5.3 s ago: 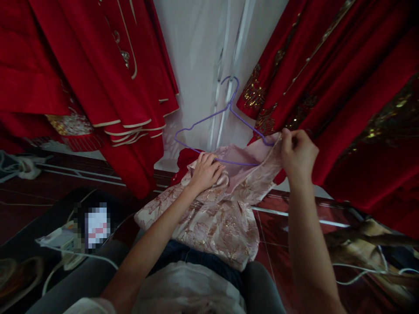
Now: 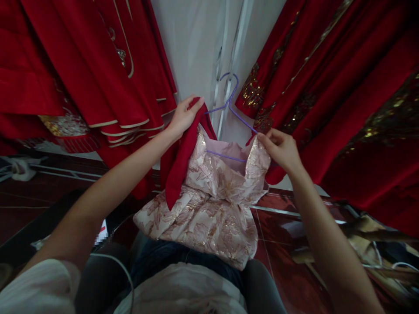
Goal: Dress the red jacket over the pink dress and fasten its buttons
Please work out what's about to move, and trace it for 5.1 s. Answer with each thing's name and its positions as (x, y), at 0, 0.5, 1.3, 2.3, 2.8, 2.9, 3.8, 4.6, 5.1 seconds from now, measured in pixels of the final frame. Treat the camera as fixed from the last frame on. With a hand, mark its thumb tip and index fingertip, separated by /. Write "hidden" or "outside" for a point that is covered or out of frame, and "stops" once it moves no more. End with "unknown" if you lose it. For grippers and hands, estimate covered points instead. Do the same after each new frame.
pink brocade dress: (213, 199) (201, 219) stops
red jacket with flower buttons: (182, 153) (186, 150) (200, 143) (222, 141) (221, 156) (221, 157) (220, 159) (221, 158) (224, 158)
left hand: (205, 98)/(205, 107) (214, 118)/(211, 125) (209, 126)/(204, 130) (206, 139)/(205, 136) (212, 157)/(213, 149) (211, 156)/(210, 150) (218, 158)/(219, 155) (221, 156)/(220, 157) (215, 163)/(221, 155)
right hand: (259, 134)/(267, 146) (225, 138)/(225, 137) (252, 121)/(255, 119) (262, 153)/(259, 147) (220, 157)/(221, 151) (219, 161)/(223, 152) (225, 152)/(224, 145) (224, 153)/(224, 145) (215, 170)/(229, 148)

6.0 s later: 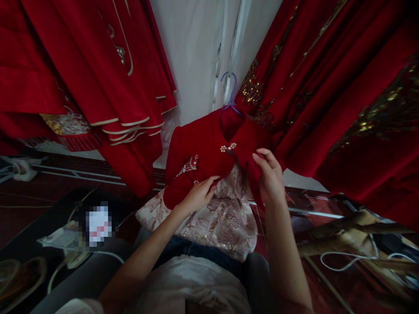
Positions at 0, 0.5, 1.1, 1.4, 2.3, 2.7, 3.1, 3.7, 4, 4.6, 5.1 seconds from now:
left hand: (214, 188)/(222, 177) (203, 179)/(205, 177) (192, 161)/(189, 155) (194, 160)/(190, 154) (194, 160)/(192, 155) (193, 158)/(192, 152) (194, 156)/(192, 153) (193, 159)/(193, 156) (193, 170)/(188, 163) (190, 181)/(189, 177) (190, 178)/(189, 177)
right hand: (251, 156)/(254, 152) (205, 170)/(215, 158) (201, 160)/(201, 156) (207, 164)/(210, 159) (202, 163)/(202, 156) (195, 156)/(195, 153) (196, 155)/(196, 153) (198, 155)/(197, 154) (208, 170)/(205, 167) (208, 186)/(210, 179) (193, 181)/(198, 176)

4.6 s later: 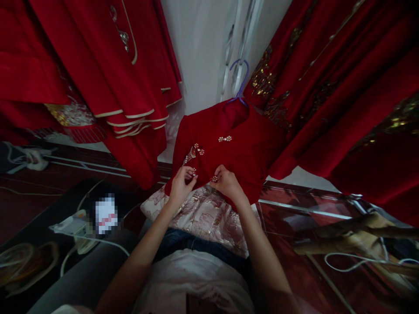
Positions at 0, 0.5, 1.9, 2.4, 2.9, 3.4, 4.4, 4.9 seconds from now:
right hand: (214, 183)/(215, 176) (198, 177)/(204, 172) (200, 172)/(200, 171) (224, 180)/(219, 170) (221, 180)/(217, 175) (218, 182)/(216, 179) (225, 182)/(222, 178) (228, 181)/(225, 177)

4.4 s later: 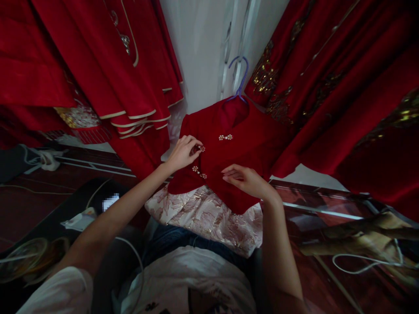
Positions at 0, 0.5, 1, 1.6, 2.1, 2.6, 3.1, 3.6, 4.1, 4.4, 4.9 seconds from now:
pink brocade dress: (204, 218) (204, 218) (204, 218) (204, 218) (204, 218) (204, 218) (215, 195) (216, 192) (217, 191) (216, 190) (214, 194)
red jacket with flower buttons: (224, 153) (224, 153) (224, 153) (226, 154) (225, 156) (223, 156) (231, 127) (232, 125) (234, 131) (188, 155) (188, 155)
left hand: (202, 153)/(202, 149) (202, 149)/(200, 147) (213, 142)/(217, 141) (230, 140)/(227, 136) (230, 137)/(230, 136) (218, 137)/(216, 138) (203, 144)/(204, 135) unknown
right hand: (225, 179)/(222, 175) (228, 179)/(225, 175) (230, 179)/(227, 175) (233, 179)/(230, 173) (242, 154)/(240, 149) (220, 121)/(243, 118) (271, 132)/(275, 120) (266, 130)/(278, 122) (289, 115)/(288, 132) (288, 125)/(289, 129) (279, 157)/(282, 161)

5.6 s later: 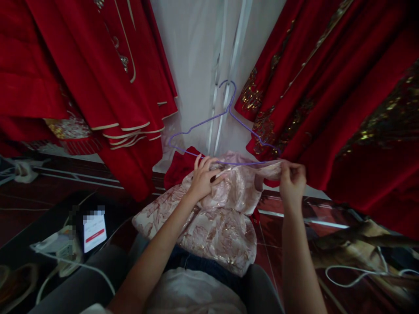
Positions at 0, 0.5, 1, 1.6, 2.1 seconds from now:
left hand: (223, 175)/(221, 173) (219, 172)/(217, 172) (220, 172)/(218, 170) (226, 171)/(223, 170) (163, 149)/(165, 153)
right hand: (285, 164)/(287, 167) (309, 167)/(312, 170) (303, 151)/(304, 153) (265, 137)/(267, 143) (271, 133)/(276, 143)

